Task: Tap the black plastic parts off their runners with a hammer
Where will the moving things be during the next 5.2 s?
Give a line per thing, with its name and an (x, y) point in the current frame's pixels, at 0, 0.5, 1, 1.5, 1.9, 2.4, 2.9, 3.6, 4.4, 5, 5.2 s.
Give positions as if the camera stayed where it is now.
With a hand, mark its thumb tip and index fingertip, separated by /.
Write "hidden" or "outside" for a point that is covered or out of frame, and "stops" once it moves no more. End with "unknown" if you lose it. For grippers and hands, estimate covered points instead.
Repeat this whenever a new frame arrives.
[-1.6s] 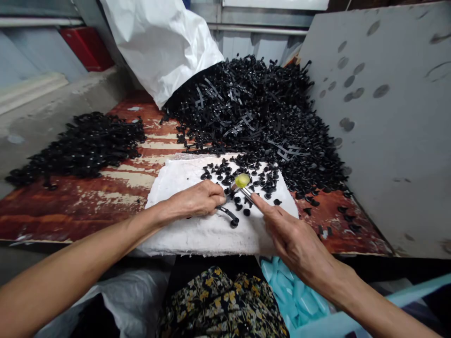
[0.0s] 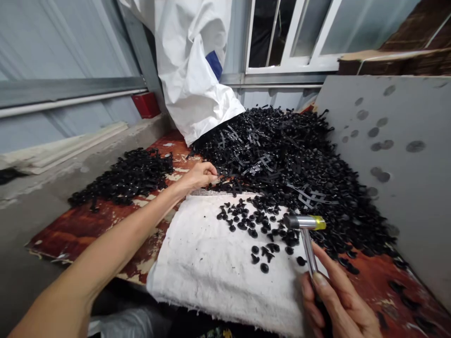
small hammer with yellow and black tips: (311, 263) (302, 277) (285, 303) (312, 297) (310, 297) (310, 295) (296, 280) (285, 265) (290, 270) (309, 276) (313, 281)
black branched plastic piece: (221, 180) (261, 257) (251, 275) (246, 262) (246, 260) (247, 261) (242, 257) (242, 256) (255, 290) (251, 266) (251, 260)
left hand: (215, 178)/(215, 177) (255, 283)/(241, 273) (258, 264)/(248, 280) (253, 248)/(246, 257) (253, 248)/(245, 258) (249, 248)/(246, 259) (245, 248)/(239, 255) (244, 248)/(236, 256) (262, 279)/(254, 262) (252, 256)/(246, 258) (251, 252)/(248, 257)
right hand: (314, 268)/(308, 245) (288, 277)/(286, 273) (274, 307)/(268, 312) (298, 294)/(295, 295) (298, 295)/(296, 296) (296, 295)/(294, 296) (302, 301)/(291, 257) (312, 310)/(286, 263) (274, 266)/(274, 260) (300, 277)/(294, 267) (304, 280)/(299, 271)

